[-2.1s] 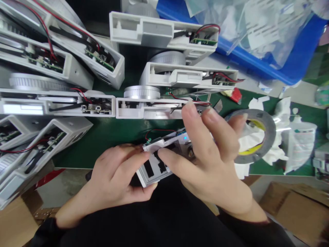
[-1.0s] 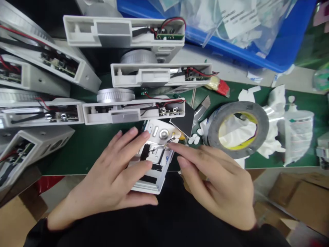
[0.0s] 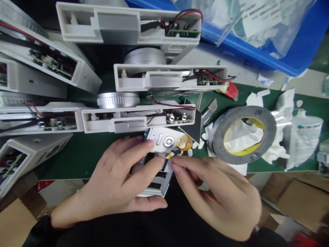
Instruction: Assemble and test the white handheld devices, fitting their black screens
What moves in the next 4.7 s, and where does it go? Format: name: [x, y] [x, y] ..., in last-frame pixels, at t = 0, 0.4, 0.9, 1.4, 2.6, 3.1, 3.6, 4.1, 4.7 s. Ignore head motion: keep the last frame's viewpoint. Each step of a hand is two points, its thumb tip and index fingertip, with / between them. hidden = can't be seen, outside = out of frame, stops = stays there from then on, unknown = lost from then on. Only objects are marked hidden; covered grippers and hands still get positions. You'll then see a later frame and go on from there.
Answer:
white handheld device: [161, 161] [162, 161] [163, 160] [162, 159] [163, 159] [163, 160] [162, 162] [160, 174] [166, 188]
black screen with orange ribbon cable: [193, 128] [193, 128] [193, 128] [193, 128] [193, 128] [193, 128] [193, 128] [193, 128] [183, 124]
left hand: [164, 191]/[158, 159] [169, 195]/[160, 157] [169, 191]/[159, 158] [167, 190]/[160, 158] [164, 190]/[159, 157] [166, 189]/[158, 157] [146, 190]/[159, 169] [154, 194]/[152, 177] [160, 212]/[155, 189]
right hand: [177, 164]/[172, 163] [176, 161]/[172, 163] [177, 161]/[170, 162] [178, 162]/[172, 163] [178, 161]/[173, 161] [184, 170]/[183, 174] [216, 159]/[225, 132] [215, 154]/[207, 128] [170, 163]/[177, 160]

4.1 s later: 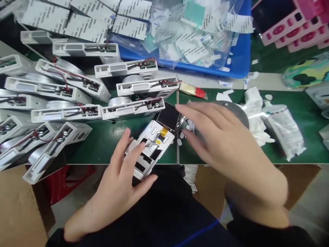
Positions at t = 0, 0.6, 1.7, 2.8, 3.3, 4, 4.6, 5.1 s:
white handheld device: [151, 149] [156, 159] [156, 158] [159, 159] stops
black screen with orange ribbon cable: [169, 116] [166, 117] [162, 130] [159, 129] [164, 128] [174, 126] [175, 123] [174, 122]
left hand: [149, 169]/[143, 146] [154, 182]/[147, 158] [159, 177]/[151, 155] [152, 173]/[155, 159] [154, 174]/[157, 159] [153, 174]/[157, 161] [156, 174]/[157, 159] [158, 175]/[155, 160]
right hand: [185, 130]/[175, 113] [157, 141]/[163, 140] [162, 154]/[164, 152] [167, 155]/[168, 159] [175, 154]/[176, 156] [178, 154]/[180, 160] [174, 163]/[167, 158] [173, 153]/[166, 154]

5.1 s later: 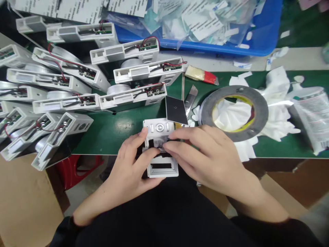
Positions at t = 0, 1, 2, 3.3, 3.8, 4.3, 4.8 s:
right hand: [174, 143]/[167, 144] [181, 142]/[168, 145] [179, 143]/[165, 141] [174, 148]/[168, 149] [176, 145]/[167, 145] [176, 145]/[167, 147] [175, 148]/[169, 151]

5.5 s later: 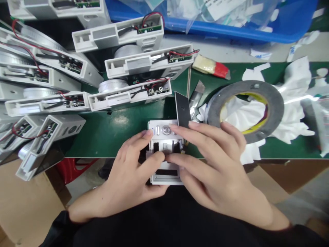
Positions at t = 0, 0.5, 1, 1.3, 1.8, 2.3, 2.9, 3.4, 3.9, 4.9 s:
black screen with orange ribbon cable: [183, 110] [183, 110] [183, 110] [183, 110] [187, 111] [187, 117] [177, 115] [175, 116] [176, 119] [181, 122]
left hand: [160, 168]/[160, 156] [160, 167]/[161, 158] [162, 168]/[158, 162] [161, 168]/[162, 156] [159, 167]/[161, 157] [162, 169]/[162, 158] [164, 172]/[166, 160] [162, 169]/[167, 154] [161, 169]/[166, 158] [167, 173]/[164, 151]
right hand: [185, 160]/[171, 159] [184, 161]/[170, 160] [177, 156]/[167, 157] [192, 154]/[175, 151] [192, 152]/[187, 147] [179, 150]/[185, 154] [176, 144]/[182, 148] [177, 146]/[180, 149] [180, 153]/[181, 157] [191, 152]/[192, 158]

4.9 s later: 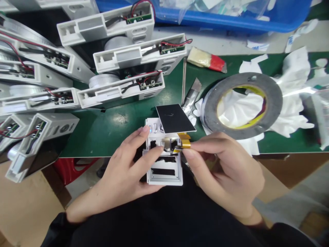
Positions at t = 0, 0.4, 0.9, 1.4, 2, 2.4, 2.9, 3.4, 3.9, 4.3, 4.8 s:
black screen with orange ribbon cable: [175, 118] [174, 116] [170, 116] [165, 113] [168, 111] [173, 109] [173, 113] [167, 113] [167, 113] [165, 112] [170, 114]
left hand: [162, 171]/[159, 148] [160, 170]/[160, 152] [154, 187]/[151, 149] [151, 170]/[157, 152] [150, 164]/[157, 155] [139, 160]/[157, 151] [144, 162]/[153, 153] [148, 164]/[152, 155] [141, 160]/[153, 155] [137, 164]/[156, 156] [156, 176]/[152, 153]
right hand: [186, 148]/[186, 154] [182, 147]/[184, 154] [177, 146]/[180, 152] [174, 143]/[176, 148] [175, 141]/[178, 145] [174, 141]/[176, 146] [174, 144]/[175, 149] [171, 143]/[172, 147] [171, 144]/[172, 148] [169, 145]/[171, 150] [172, 161]/[163, 154]

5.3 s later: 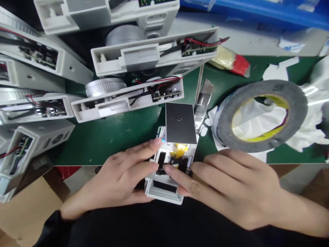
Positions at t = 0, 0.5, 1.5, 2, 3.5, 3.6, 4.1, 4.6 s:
left hand: [160, 188]/[156, 169] [164, 188]/[157, 169] [164, 189]/[158, 167] [166, 188]/[157, 168] [158, 186]/[163, 166] [158, 185]/[164, 165] [165, 185]/[164, 163] [168, 186]/[162, 162]
right hand: [178, 182]/[167, 165] [193, 184]/[169, 164] [191, 184]/[175, 168] [188, 182]/[173, 163] [195, 174]/[173, 163] [204, 184]/[175, 168] [197, 179]/[181, 168] [189, 170]/[175, 164]

